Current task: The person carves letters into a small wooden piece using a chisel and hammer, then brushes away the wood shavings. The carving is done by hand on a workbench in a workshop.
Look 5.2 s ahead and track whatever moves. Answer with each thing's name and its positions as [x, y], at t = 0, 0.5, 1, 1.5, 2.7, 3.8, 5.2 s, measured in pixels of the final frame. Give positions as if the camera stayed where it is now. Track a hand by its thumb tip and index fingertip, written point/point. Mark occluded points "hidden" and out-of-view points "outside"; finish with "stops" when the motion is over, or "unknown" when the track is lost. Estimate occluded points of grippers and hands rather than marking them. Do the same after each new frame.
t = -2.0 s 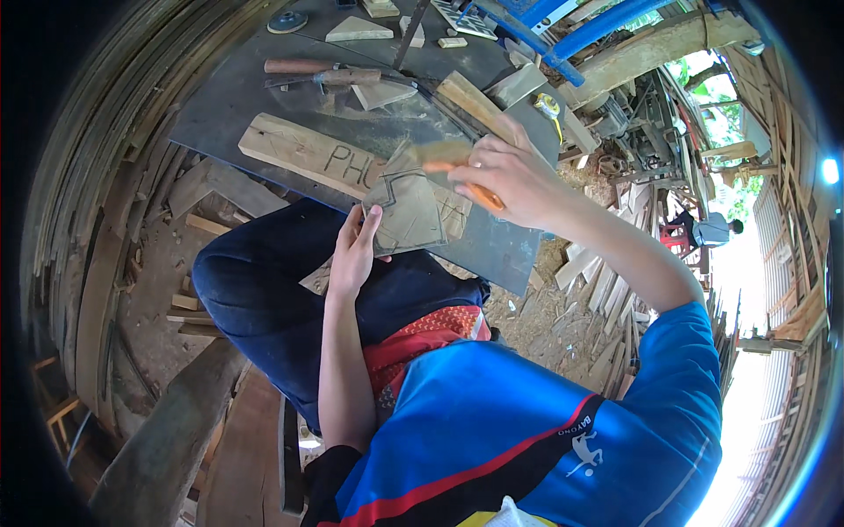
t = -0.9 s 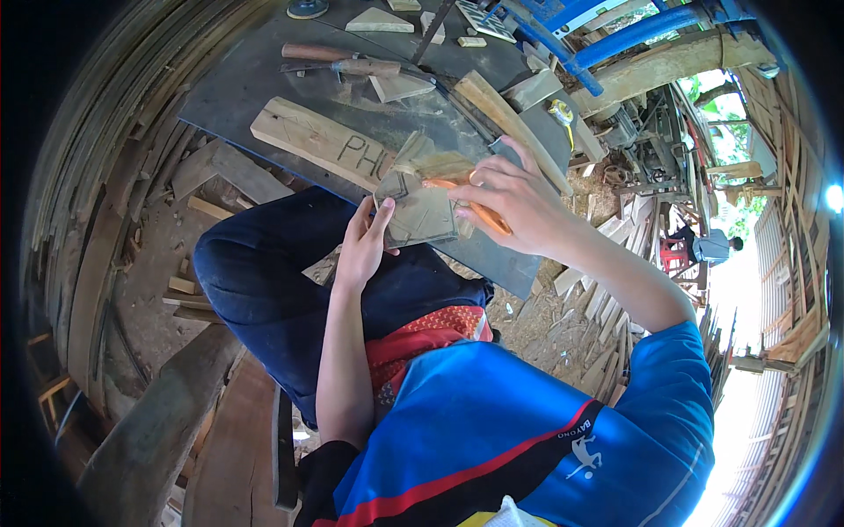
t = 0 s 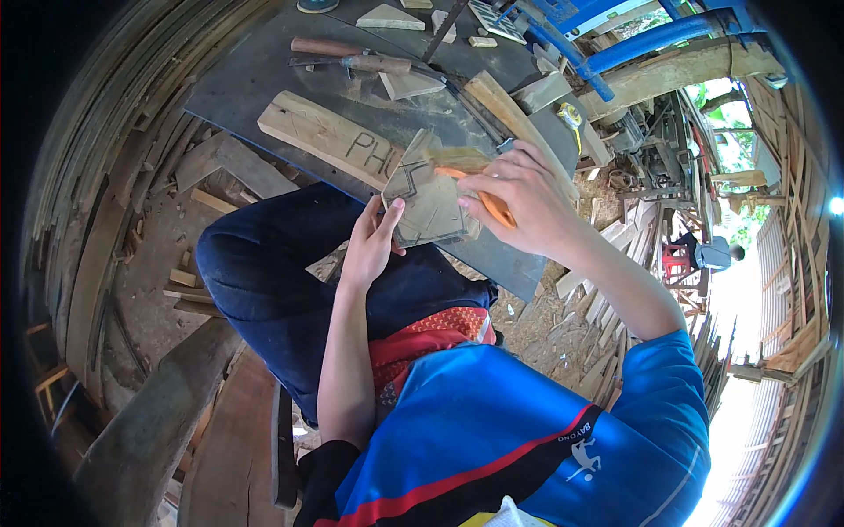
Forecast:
paintbrush with orange handle: [468, 180] [469, 179] [465, 176] [463, 176] [462, 174] [461, 158] [473, 204]
right hand: [468, 206]/[466, 193] [476, 201]/[468, 187] [476, 193]/[469, 180] [475, 194]/[472, 181] [470, 197]/[461, 187] [469, 183]/[463, 169] [481, 186]/[471, 193]

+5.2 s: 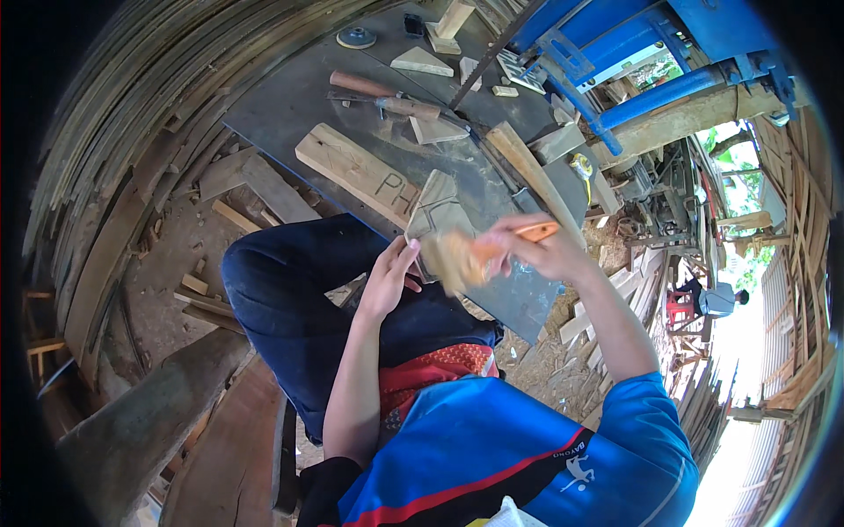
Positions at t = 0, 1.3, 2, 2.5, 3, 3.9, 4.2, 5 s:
paintbrush with orange handle: [488, 249] [488, 251] [499, 207] [495, 211] [495, 216] [479, 236] [479, 220] [498, 244]
left hand: [412, 242]/[422, 239] [412, 238]/[421, 248] [409, 236]/[419, 253] [410, 236]/[421, 249] [424, 244]/[423, 246] [395, 231]/[423, 243] [397, 232]/[423, 240] [417, 239]/[425, 244]
right hand: [496, 233]/[486, 239] [511, 218]/[496, 228] [523, 205]/[507, 210] [513, 211]/[500, 219] [526, 213]/[509, 214] [496, 226]/[487, 232] [496, 221]/[486, 226] [511, 234]/[507, 242]

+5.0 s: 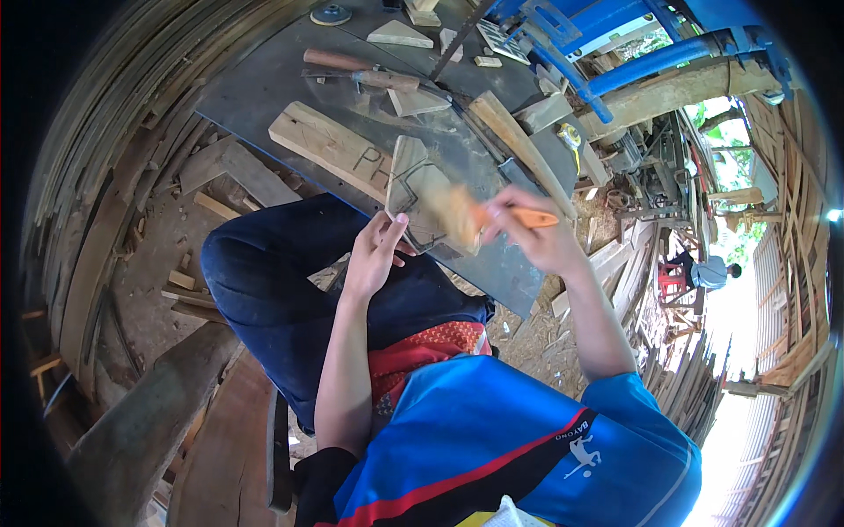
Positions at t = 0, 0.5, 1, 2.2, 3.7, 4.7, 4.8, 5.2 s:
paintbrush with orange handle: [485, 215] [478, 202] [477, 163] [475, 161] [452, 172] [476, 150] [467, 155] [470, 156]
left hand: [400, 214]/[409, 219] [408, 218]/[411, 218] [410, 219]/[410, 223] [417, 228]/[410, 216] [418, 227]/[413, 227] unknown
right hand: [498, 205]/[494, 213] [493, 201]/[491, 202] [493, 158]/[486, 165] [492, 161]/[484, 157] [472, 185]/[459, 179] [487, 165]/[479, 161] [485, 166]/[475, 164] [489, 155]/[477, 159]

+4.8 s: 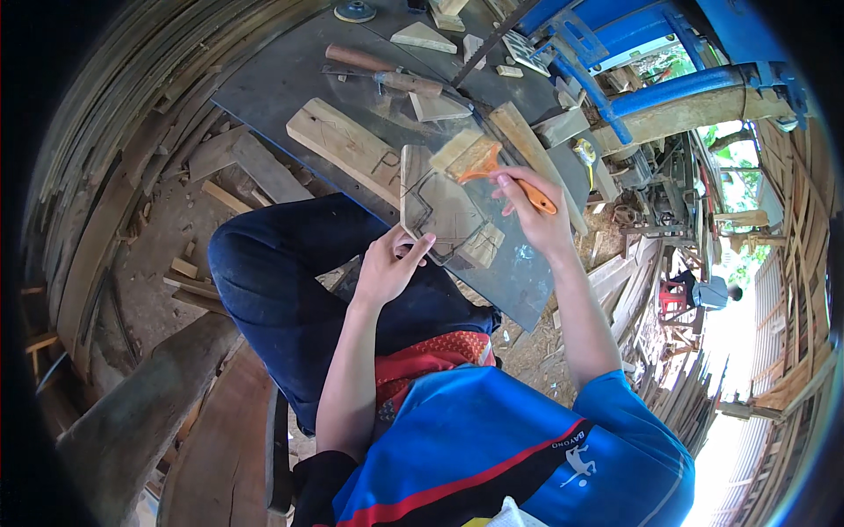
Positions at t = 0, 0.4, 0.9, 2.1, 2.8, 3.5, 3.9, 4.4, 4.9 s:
small carved wooden piece with black outline: [438, 207] [437, 207] [439, 207] [438, 207] [437, 208] [409, 210] stops
paintbrush with orange handle: [487, 166] [489, 167] [490, 168] [492, 162] [502, 147] [467, 164] [555, 271] [491, 147] [588, 287]
left hand: [432, 235]/[426, 232] [431, 235]/[425, 232] [431, 234]/[425, 231] [430, 237]/[425, 227] [426, 237]/[424, 234] [389, 222]/[393, 219] stops
right hand: [504, 179]/[493, 175] [508, 168]/[496, 170] [515, 158]/[499, 166] [513, 157]/[500, 163] [517, 160]/[510, 156] [472, 156]/[470, 162] [558, 257]/[563, 262] [498, 140]/[494, 139] [585, 269]/[594, 285]

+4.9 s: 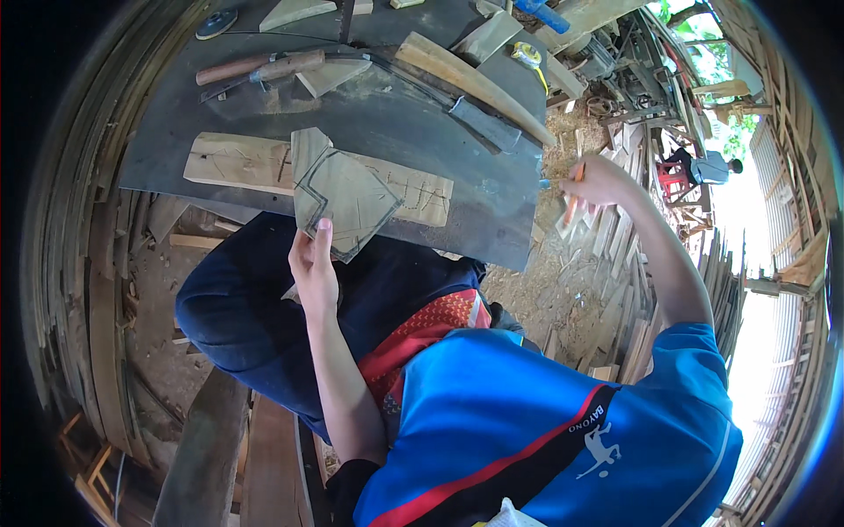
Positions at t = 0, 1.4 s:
paintbrush with orange handle: [571, 202] [476, 193]
left hand: [322, 219]/[327, 212] [305, 221]/[313, 215]
right hand: [562, 182]/[577, 198] [480, 191]/[479, 197]

